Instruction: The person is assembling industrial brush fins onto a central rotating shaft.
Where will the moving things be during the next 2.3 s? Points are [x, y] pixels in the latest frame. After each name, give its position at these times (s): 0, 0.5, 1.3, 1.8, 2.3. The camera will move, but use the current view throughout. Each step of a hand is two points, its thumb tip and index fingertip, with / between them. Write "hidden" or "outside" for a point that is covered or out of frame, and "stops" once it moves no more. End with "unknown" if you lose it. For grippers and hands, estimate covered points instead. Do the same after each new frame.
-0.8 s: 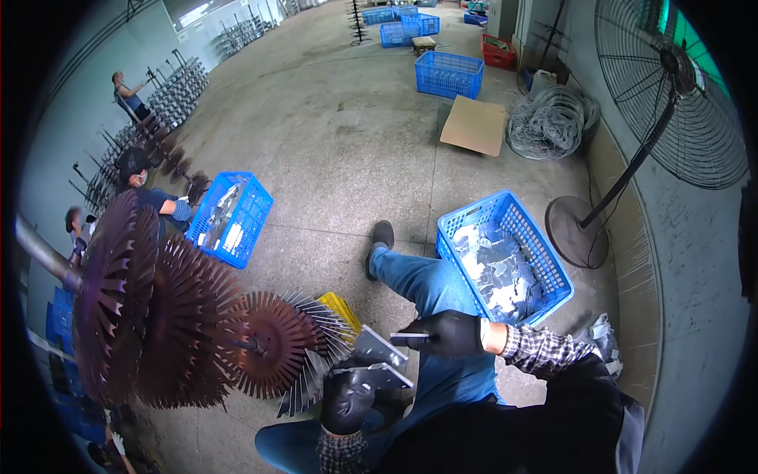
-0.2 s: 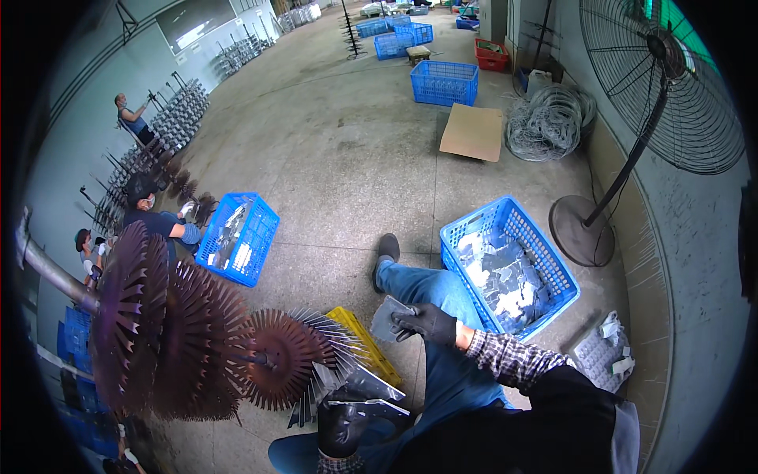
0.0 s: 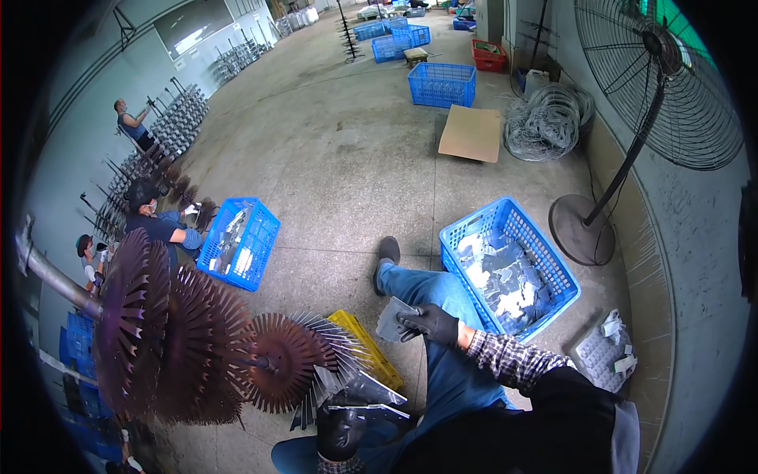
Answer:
bunch of gray metal plates: [365, 397] [359, 400] [322, 415] [320, 411] [324, 422]
left hand: [354, 413]/[358, 406] [354, 418]/[358, 410] [304, 431]/[299, 416] [294, 427]/[285, 414] [310, 439]/[301, 416]

